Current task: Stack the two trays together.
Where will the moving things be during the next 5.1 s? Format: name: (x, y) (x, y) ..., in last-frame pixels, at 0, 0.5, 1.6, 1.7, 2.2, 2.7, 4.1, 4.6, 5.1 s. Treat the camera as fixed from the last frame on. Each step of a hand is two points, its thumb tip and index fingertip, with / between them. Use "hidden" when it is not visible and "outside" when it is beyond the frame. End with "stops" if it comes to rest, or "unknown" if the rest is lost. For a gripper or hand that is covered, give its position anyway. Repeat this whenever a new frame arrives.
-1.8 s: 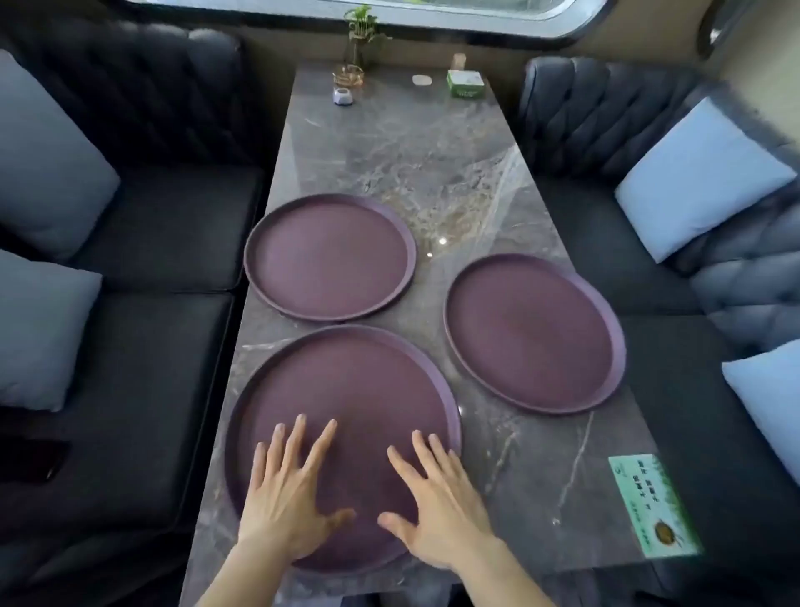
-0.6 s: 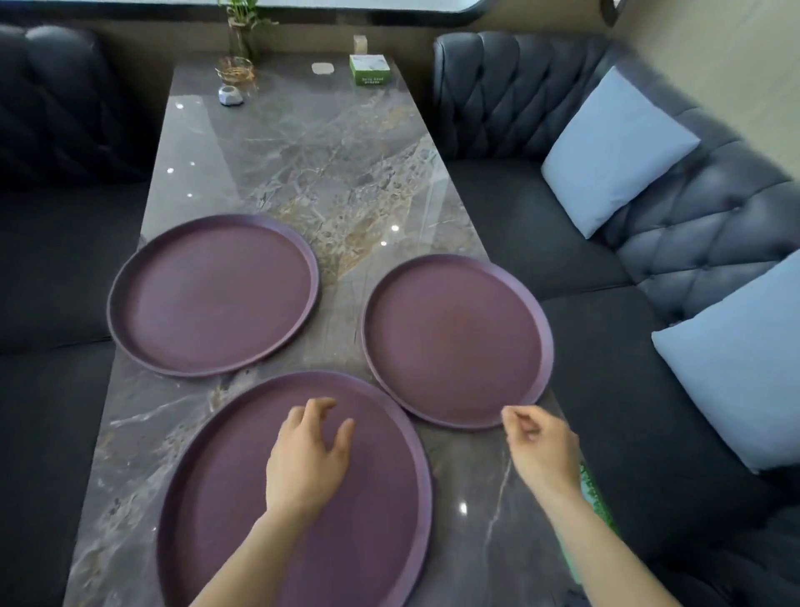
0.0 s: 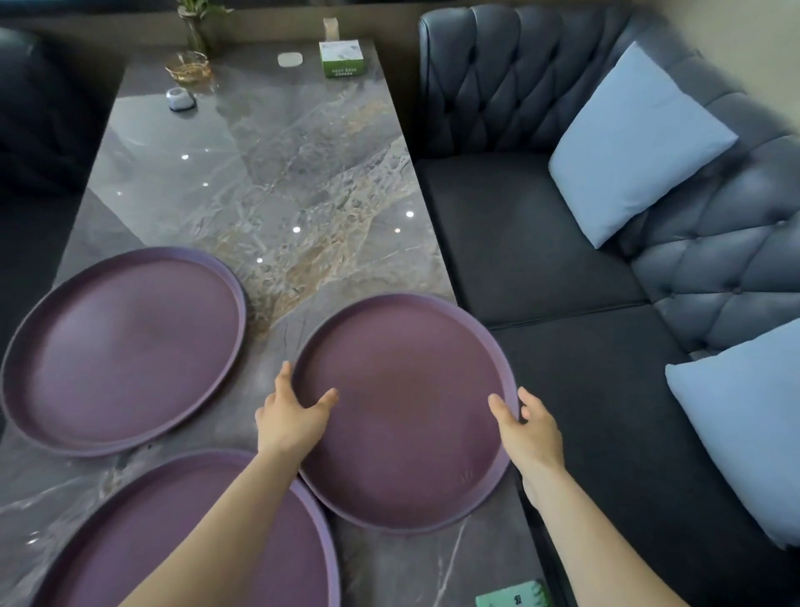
round purple tray: (402, 411) (378, 441) (237, 583) (237, 584) (256, 564) (271, 560) (287, 512) stops
round purple tray: (124, 349) (124, 349) (124, 349) (124, 349) (124, 349) (124, 349) (126, 352) (119, 395) (168, 548)
left hand: (330, 389)/(283, 362) (247, 407)/(230, 392) outside outside outside/(29, 599) outside/(23, 600) (47, 363)/outside (34, 411)/outside (75, 569)/(24, 502)
right hand: (493, 396)/(521, 388) (486, 413)/(506, 415) outside/(340, 568) outside/(337, 567) (348, 572)/(349, 531) (350, 579)/(354, 546) (176, 315)/(228, 285) (166, 351)/(236, 318) (235, 535)/(321, 487)

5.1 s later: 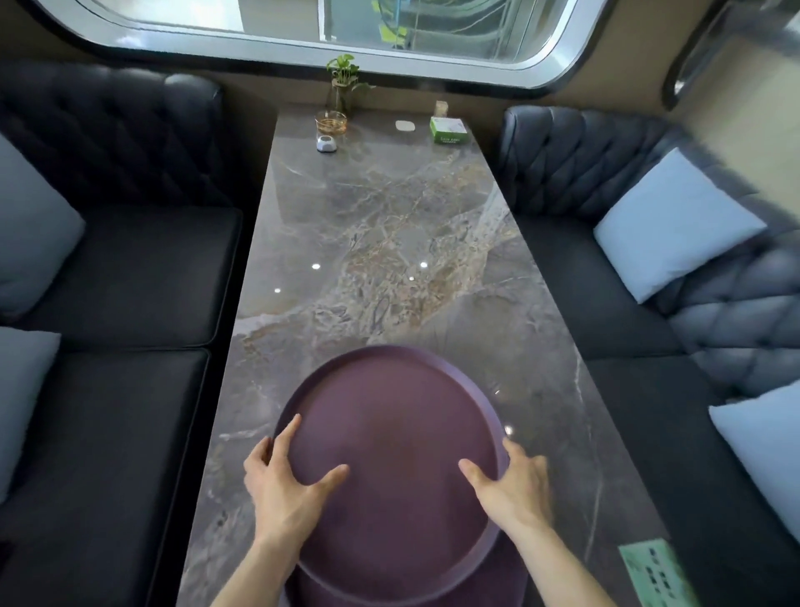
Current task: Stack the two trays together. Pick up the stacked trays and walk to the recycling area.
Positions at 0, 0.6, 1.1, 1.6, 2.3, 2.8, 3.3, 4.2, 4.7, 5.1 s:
round purple tray: (389, 473) (404, 538) (405, 540) (406, 534) (406, 509) (387, 351) (460, 87) outside hidden hidden
left hand: (346, 469)/(300, 417) (355, 552)/(312, 487) (374, 575)/(322, 497) (381, 565)/(324, 488) (321, 476)/(272, 452) (194, 276)/(180, 255) outside outside outside unknown
right hand: (461, 459)/(508, 437) (490, 544)/(535, 510) (523, 562)/(535, 525) (519, 545)/(530, 522) (487, 490)/(541, 463) (543, 308)/(598, 282) outside unknown

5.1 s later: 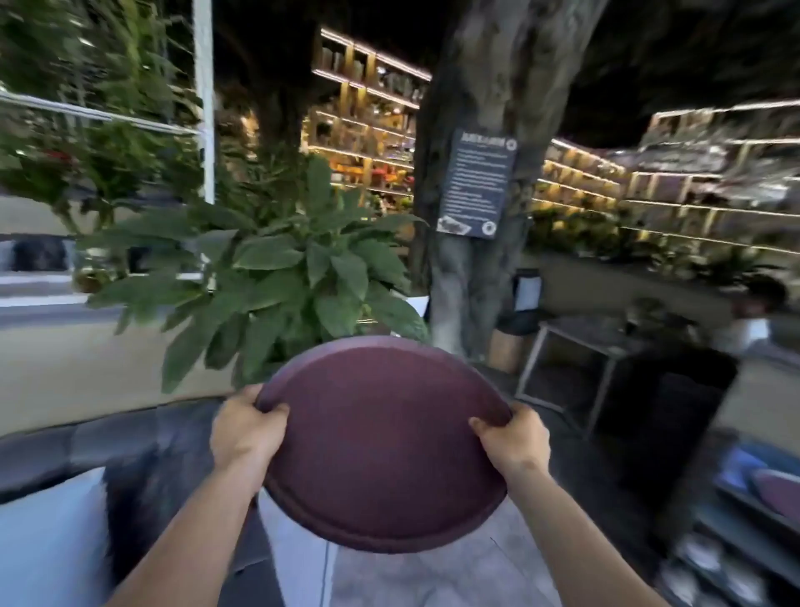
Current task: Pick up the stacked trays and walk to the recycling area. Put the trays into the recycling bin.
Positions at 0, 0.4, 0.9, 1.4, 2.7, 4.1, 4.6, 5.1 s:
round purple tray: (385, 442) (610, 492) outside outside outside outside stops
left hand: (283, 405)/(280, 394) (520, 422)/(515, 410) outside outside (791, 444)/(776, 433) (787, 485)/(761, 467) (787, 494)/(759, 472) (784, 492)/(759, 471)
right hand: (470, 415)/(491, 416) (758, 508)/(785, 516) outside outside outside outside outside outside

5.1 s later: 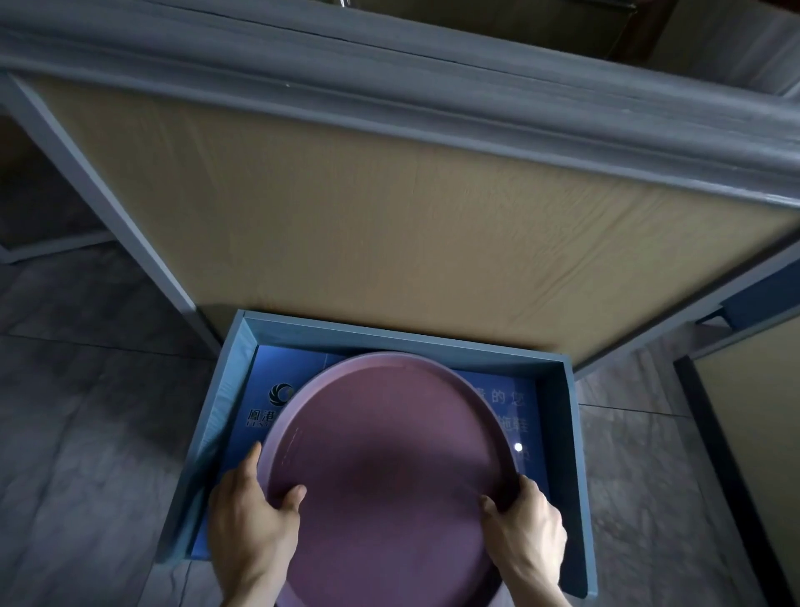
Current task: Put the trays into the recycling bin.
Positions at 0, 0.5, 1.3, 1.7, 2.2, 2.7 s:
left hand: (306, 503)/(257, 455) (308, 499)/(259, 454) (314, 497)/(255, 428) (359, 524)/(329, 431) (381, 569)/(349, 446) (385, 552)/(353, 444)
right hand: (483, 496)/(511, 485) (484, 502)/(511, 486) (483, 516)/(525, 474) (480, 512)/(526, 472) (419, 571)/(463, 460) (430, 541)/(467, 452)

